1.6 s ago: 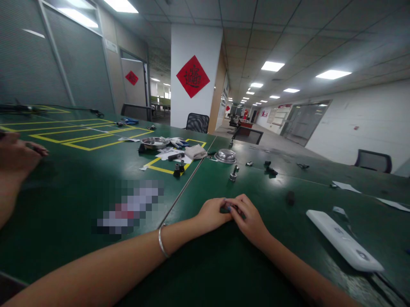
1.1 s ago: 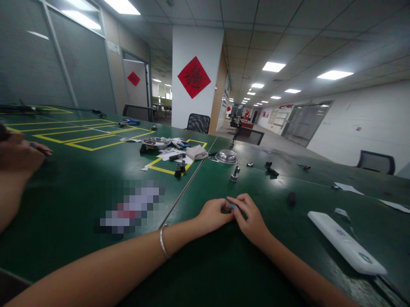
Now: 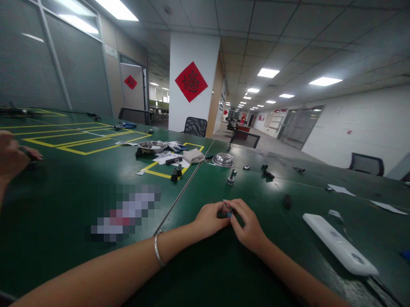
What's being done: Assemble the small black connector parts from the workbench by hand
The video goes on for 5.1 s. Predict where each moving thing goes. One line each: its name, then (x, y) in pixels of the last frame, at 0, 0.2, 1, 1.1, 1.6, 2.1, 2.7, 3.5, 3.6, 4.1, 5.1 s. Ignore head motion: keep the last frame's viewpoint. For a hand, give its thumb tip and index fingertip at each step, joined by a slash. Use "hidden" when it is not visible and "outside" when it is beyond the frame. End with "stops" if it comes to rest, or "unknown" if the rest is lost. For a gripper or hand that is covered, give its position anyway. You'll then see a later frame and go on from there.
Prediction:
left hand: (230, 219)/(229, 217) (229, 219)/(227, 217) (229, 218)/(227, 215) (228, 218)/(228, 215) (228, 218)/(226, 216) (228, 218)/(225, 216) (228, 218)/(225, 216) (228, 218)/(225, 217) (229, 218)/(225, 216) (225, 220)/(230, 193) (172, 181)/(171, 179)
right hand: (231, 215)/(223, 204) (231, 214)/(223, 209) (231, 214)/(223, 204) (231, 213)/(223, 205) (231, 213)/(222, 208) (229, 213)/(223, 209) (231, 213)/(222, 206) (230, 213)/(225, 210) (230, 213)/(224, 209) (228, 215)/(225, 206) (237, 209)/(233, 196)

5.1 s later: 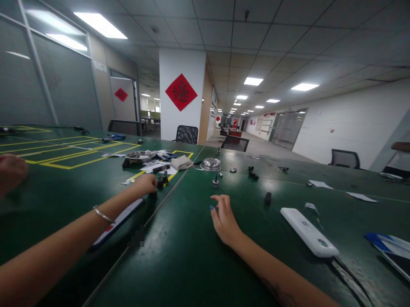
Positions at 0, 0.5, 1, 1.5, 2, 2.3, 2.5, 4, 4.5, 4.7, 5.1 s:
small black connector: (160, 183) (160, 183) (182, 194) (204, 205) (199, 209) (202, 214) stops
right hand: (215, 209)/(211, 198) (214, 210)/(210, 199) (211, 212)/(207, 202) (212, 213)/(207, 200) (214, 208)/(208, 204) (212, 207)/(207, 202) (211, 209)/(205, 203) (208, 214)/(199, 205) stops

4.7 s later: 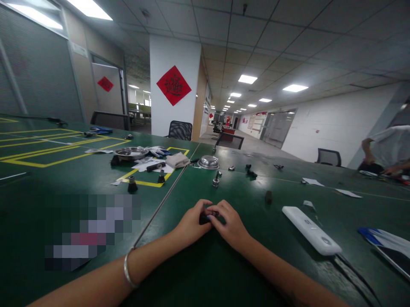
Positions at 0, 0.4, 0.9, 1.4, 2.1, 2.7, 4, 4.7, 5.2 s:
right hand: (212, 217)/(206, 213) (213, 217)/(205, 210) (213, 217)/(206, 211) (217, 219)/(203, 207) (215, 217)/(205, 210) (214, 218)/(205, 210) (215, 218)/(207, 205) (214, 218)/(207, 213) (213, 217)/(207, 213)

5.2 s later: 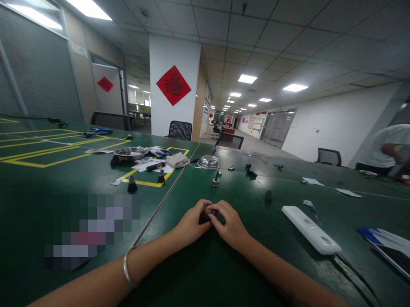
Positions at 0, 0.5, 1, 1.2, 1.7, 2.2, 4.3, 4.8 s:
small black connector: (205, 217) (205, 217) (205, 217) (205, 217) (205, 217) (205, 216) (153, 188) (153, 188)
right hand: (213, 217)/(207, 212) (215, 218)/(206, 209) (213, 217)/(207, 213) (214, 218)/(207, 212) (213, 217)/(206, 213) (215, 217)/(206, 209) (217, 216)/(210, 203) (215, 217)/(208, 204)

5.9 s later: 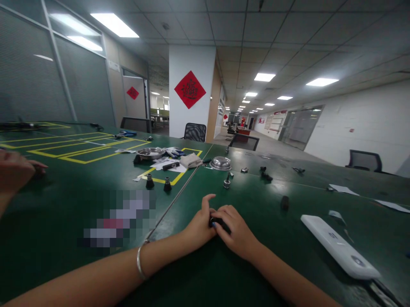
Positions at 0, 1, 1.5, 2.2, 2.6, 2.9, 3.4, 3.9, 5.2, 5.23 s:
left hand: (216, 228)/(216, 197) (221, 225)/(223, 218) (221, 224)/(223, 206) (219, 222)/(214, 190) (220, 223)/(212, 190) (221, 223)/(217, 196) (221, 226)/(217, 207) stops
right hand: (218, 224)/(210, 219) (223, 220)/(215, 216) (224, 218)/(216, 215) (221, 217)/(214, 211) (223, 217)/(213, 209) (222, 216)/(215, 213) stops

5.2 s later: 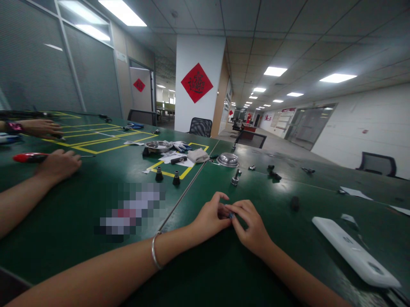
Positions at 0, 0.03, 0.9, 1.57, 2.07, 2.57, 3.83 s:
small black connector: (224, 214) (224, 214) (224, 214) (224, 213) (229, 211) hidden (186, 173)
left hand: (231, 222)/(228, 203) (231, 222)/(228, 203) (232, 222)/(229, 203) (232, 222)/(229, 203) (231, 219)/(233, 190) (209, 168)/(207, 164) (168, 171)/(169, 168)
right hand: (234, 216)/(225, 208) (234, 216)/(225, 208) (233, 214)/(226, 208) (233, 214)/(227, 210) (240, 209)/(231, 200) (238, 213)/(229, 203) (236, 218)/(227, 207)

